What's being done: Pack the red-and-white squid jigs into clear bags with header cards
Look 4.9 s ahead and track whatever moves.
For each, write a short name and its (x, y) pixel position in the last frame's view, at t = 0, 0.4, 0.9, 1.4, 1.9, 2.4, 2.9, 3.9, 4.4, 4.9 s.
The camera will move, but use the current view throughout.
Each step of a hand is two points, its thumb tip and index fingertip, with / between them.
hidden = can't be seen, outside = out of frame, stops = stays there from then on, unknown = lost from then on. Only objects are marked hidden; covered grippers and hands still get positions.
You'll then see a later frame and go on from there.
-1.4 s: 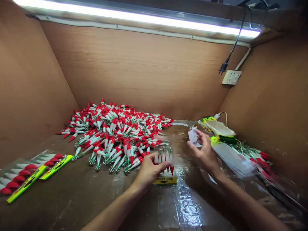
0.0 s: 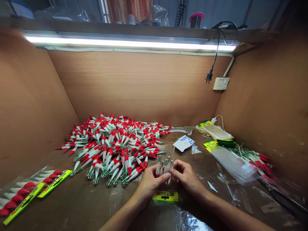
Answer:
clear bag of squid jigs with yellow header card: (165, 178) (164, 182) (167, 171) (166, 178) (161, 174) (165, 177) (163, 177) (169, 185) stops
left hand: (170, 174)/(169, 173) (172, 178)/(170, 175) (167, 171)/(166, 168) (162, 167)/(164, 165) (162, 165)/(165, 165) (170, 173)/(168, 174) (170, 174)/(167, 172) (171, 176)/(169, 174) (171, 177)/(166, 177) (170, 177)/(167, 178)
right hand: (170, 169)/(173, 172) (169, 172)/(172, 174) (172, 167)/(174, 167) (173, 172)/(171, 171) (172, 171)/(169, 170) (171, 173)/(173, 175) (175, 163)/(174, 157) (178, 162)/(178, 166) (178, 163)/(172, 161) (178, 163)/(171, 161)

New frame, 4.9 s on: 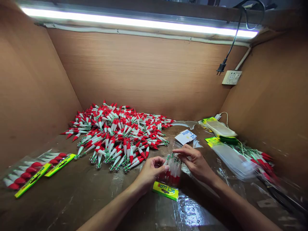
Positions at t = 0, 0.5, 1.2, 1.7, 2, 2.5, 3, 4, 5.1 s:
clear bag of squid jigs with yellow header card: (170, 176) (170, 176) (170, 181) (172, 184) (170, 183) (169, 181) (169, 180) (171, 179) (171, 186)
left hand: (171, 168)/(167, 168) (171, 167)/(167, 167) (171, 168)/(166, 170) (174, 176)/(171, 176) (171, 172)/(170, 173) (175, 171)/(169, 171) (171, 164)/(167, 167) (175, 176)/(173, 162) (168, 161)/(170, 164)
right hand: (179, 155)/(173, 152) (180, 157)/(175, 156) (179, 159)/(175, 158) (179, 159)/(172, 158) (177, 159)/(171, 158) (179, 158)/(174, 158) (180, 158)/(174, 157) (181, 152)/(179, 141) (174, 160)/(178, 168)

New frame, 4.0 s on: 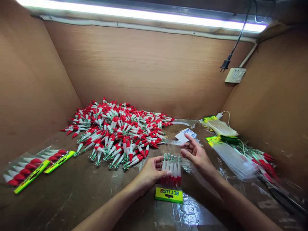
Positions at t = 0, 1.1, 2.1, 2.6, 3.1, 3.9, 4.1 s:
clear bag of squid jigs with yellow header card: (170, 178) (170, 186) (170, 202) (170, 194) (173, 191) stops
left hand: (174, 175)/(173, 161) (167, 160)/(169, 163) (163, 170)/(166, 178) (167, 160)/(171, 160) (171, 161)/(174, 157) (168, 164)/(167, 166) (167, 165)/(168, 167)
right hand: (181, 151)/(179, 140) (174, 159)/(177, 167) (167, 165)/(167, 169) unknown

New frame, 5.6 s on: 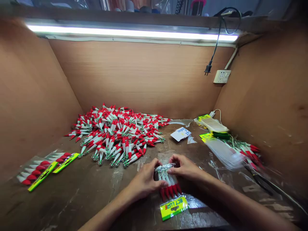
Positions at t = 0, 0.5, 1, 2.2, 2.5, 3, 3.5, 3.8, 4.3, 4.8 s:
folded white card sleeve with blue lettering: (180, 134) (180, 132) (155, 159) (163, 164) (161, 164) (162, 160) (158, 163) (162, 163) stops
red-and-white squid jig: hidden hidden hidden (137, 107) (148, 113) (173, 153) (169, 162) (166, 167) stops
red-and-white squid jig: hidden hidden hidden hidden hidden hidden hidden hidden (149, 117) (171, 140)
right hand: (167, 173)/(169, 165) (178, 140)/(176, 135) (165, 148)/(165, 146) (137, 109)/(140, 108) (147, 113)/(147, 118) (176, 155)/(174, 157) (163, 166)/(164, 169) (158, 135)/(157, 137) (151, 120)/(151, 121) (174, 139)/(175, 138)

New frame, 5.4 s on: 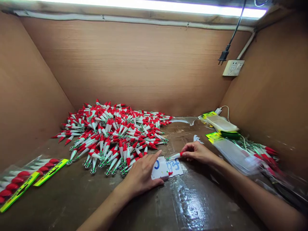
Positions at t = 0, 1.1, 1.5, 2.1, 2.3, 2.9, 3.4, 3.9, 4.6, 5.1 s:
red-and-white squid jig: (177, 156) (173, 172) stops
red-and-white squid jig: hidden hidden (146, 134) (178, 153) (173, 163) (173, 167) stops
red-and-white squid jig: hidden hidden hidden hidden hidden hidden hidden hidden (133, 120) (178, 157)
left hand: (161, 182)/(162, 152) (163, 184)/(165, 155) (163, 186)/(165, 160) (158, 184)/(160, 155) (160, 183)/(161, 153) (163, 188)/(161, 154) (165, 192)/(163, 156) (165, 193)/(163, 157) (165, 191)/(164, 157) (159, 183)/(158, 154)
right hand: (182, 154)/(182, 155) (170, 152)/(168, 154) (146, 136)/(148, 138) (185, 156)/(184, 157) (178, 163)/(176, 164) (155, 140)/(154, 141) (127, 128)/(127, 127) (124, 128)/(124, 128) (134, 117)/(134, 120) (181, 157)/(179, 152)

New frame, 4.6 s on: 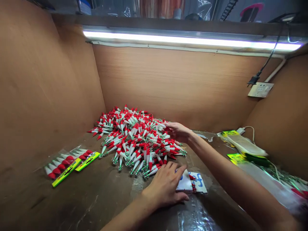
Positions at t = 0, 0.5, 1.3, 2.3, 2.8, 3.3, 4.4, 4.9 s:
folded white card sleeve with blue lettering: (188, 182) (186, 178) (187, 179) (188, 181) (188, 181) (188, 180) (193, 179) (196, 180)
red-and-white squid jig: (164, 126) (197, 169) (189, 178) (190, 179) (193, 178) stops
red-and-white squid jig: hidden hidden hidden hidden (163, 138) (172, 132) (199, 171) (201, 173)
left hand: (190, 202)/(188, 166) (182, 192)/(181, 163) (181, 192)/(184, 162) (183, 196)/(186, 172) (182, 198)/(185, 168) (181, 195)/(184, 169) (184, 191)/(192, 167) (188, 193)/(191, 170)
right hand: (164, 124)/(162, 126) (204, 171)/(200, 165) (194, 175)/(191, 176) (194, 175)/(191, 177) (163, 139)/(164, 140) (174, 134)/(171, 134) (199, 171)/(195, 167) (217, 159)/(216, 158)

